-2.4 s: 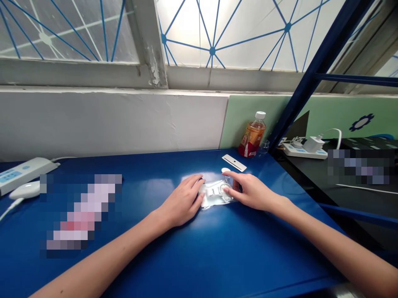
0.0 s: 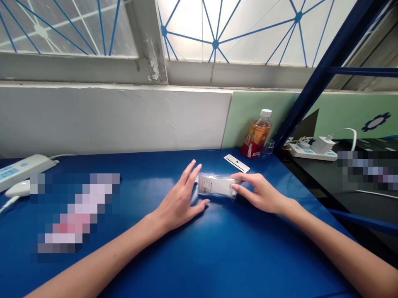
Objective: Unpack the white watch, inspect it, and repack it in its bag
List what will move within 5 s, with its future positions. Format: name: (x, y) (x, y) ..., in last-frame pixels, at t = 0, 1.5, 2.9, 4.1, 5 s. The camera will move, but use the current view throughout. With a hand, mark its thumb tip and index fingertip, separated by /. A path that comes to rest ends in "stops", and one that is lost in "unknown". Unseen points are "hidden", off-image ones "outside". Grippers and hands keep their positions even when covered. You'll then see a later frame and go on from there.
clear plastic bag with white insert: (216, 185) (215, 197) (215, 197) (213, 194) (213, 194)
left hand: (205, 199)/(203, 166) (211, 210)/(211, 186) (210, 210)/(213, 186) (210, 208)/(208, 186) (210, 206)/(208, 184)
right hand: (234, 186)/(228, 184) (234, 197)/(218, 188) (236, 194)/(216, 186) (230, 197)/(223, 193) (232, 202)/(229, 190)

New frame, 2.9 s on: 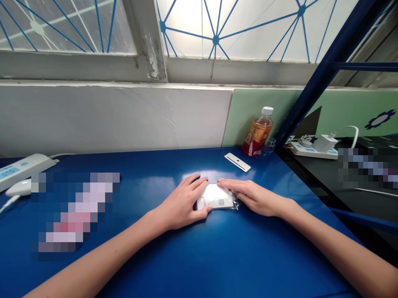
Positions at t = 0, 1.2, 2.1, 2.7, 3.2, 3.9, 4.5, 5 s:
white wristwatch: hidden hidden (234, 192) (234, 187) (242, 173) (250, 165) (250, 168) (242, 176)
left hand: (211, 209)/(213, 185) (211, 207)/(208, 185) (210, 205)/(208, 183) (210, 205)/(208, 186) (210, 207)/(207, 185) (211, 208)/(209, 181) (221, 213)/(230, 197) (250, 213)/(251, 230)
right hand: (237, 193)/(217, 185) (230, 196)/(224, 192) (233, 201)/(230, 189) (234, 186)/(231, 186) (239, 171)/(240, 174) (252, 160)/(239, 156) (252, 163)/(232, 161) (245, 170)/(227, 163)

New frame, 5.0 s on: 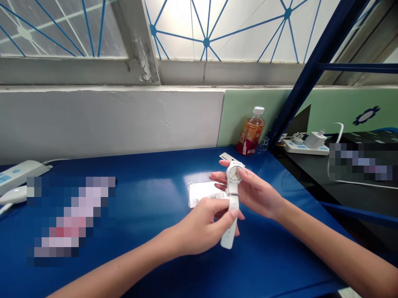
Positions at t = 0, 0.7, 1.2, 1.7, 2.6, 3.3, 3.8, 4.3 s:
white wristwatch: (234, 175) (204, 145) (206, 149) (204, 152) (204, 150) (205, 159) (207, 163) (205, 159)
left hand: (241, 211)/(243, 227) (214, 170)/(224, 182) (212, 172)/(220, 181) (210, 175)/(220, 183) (208, 166)/(212, 166) (212, 170)/(215, 180) (216, 175)/(221, 187) (213, 169)/(215, 183)
right hand: (237, 170)/(220, 164) (204, 136)/(191, 141) (208, 144)/(193, 147) (203, 146)/(191, 150) (199, 147)/(192, 149) (201, 148)/(191, 148) (206, 144)/(191, 146) (206, 143)/(192, 145)

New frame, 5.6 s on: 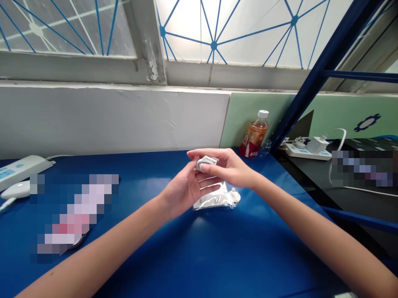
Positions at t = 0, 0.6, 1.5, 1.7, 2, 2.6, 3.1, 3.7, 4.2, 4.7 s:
white wristwatch: (206, 164) (206, 179) (216, 183) (216, 182) (216, 181) (219, 183) (224, 191) (217, 186) (212, 189) (217, 193)
left hand: (200, 157)/(216, 162) (211, 168)/(217, 171) (226, 177)/(231, 187) (222, 178)/(230, 185) (213, 174)/(229, 181) (225, 184)/(227, 183) (230, 189)/(237, 193) (224, 181)/(232, 185) (227, 185)/(231, 193) (220, 182)/(234, 187)
right hand: (201, 169)/(189, 153) (207, 200)/(187, 154) (213, 143)/(199, 146) (215, 141)/(200, 142) (216, 141)/(202, 141) (222, 128)/(229, 145) (226, 131)/(205, 141) (217, 138)/(196, 150) (217, 139)/(194, 146) (219, 136)/(195, 145)

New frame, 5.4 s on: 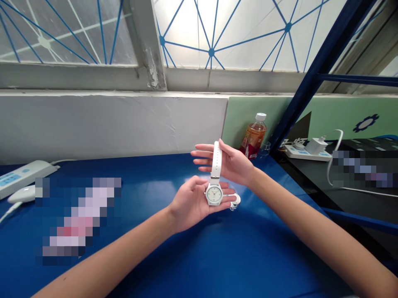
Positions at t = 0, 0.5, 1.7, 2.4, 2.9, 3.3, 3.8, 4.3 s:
white wristwatch: (214, 192) (213, 182) (220, 184) (225, 184) (232, 181) (238, 185) (230, 185) hidden
clear plastic bag with white insert: (217, 202) (217, 202) (217, 202) (217, 197) (219, 196) (217, 197) (214, 193) (215, 192)
left hand: (211, 181)/(230, 186) (218, 177)/(220, 179) (220, 183)/(221, 183) (221, 194)/(223, 180) (216, 194)/(229, 185) (217, 208)/(220, 188) (214, 203)/(217, 185) (214, 203)/(218, 186)
right hand: (219, 140)/(197, 147) (243, 159)/(252, 144) (231, 184)/(225, 183) (233, 189)/(228, 181) (234, 181)/(230, 173) (244, 179)/(241, 180) (234, 187)/(229, 185) (234, 192)/(222, 192)

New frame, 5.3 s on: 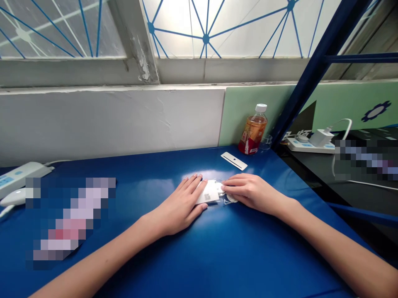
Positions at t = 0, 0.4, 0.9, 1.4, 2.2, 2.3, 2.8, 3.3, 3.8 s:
right hand: (229, 192)/(220, 193) (233, 194)/(222, 196) (233, 193)/(219, 191) (226, 200)/(218, 173) (222, 203)/(212, 190) (222, 205)/(211, 191) (223, 200)/(213, 191) (221, 202)/(213, 189) (220, 203)/(212, 189)

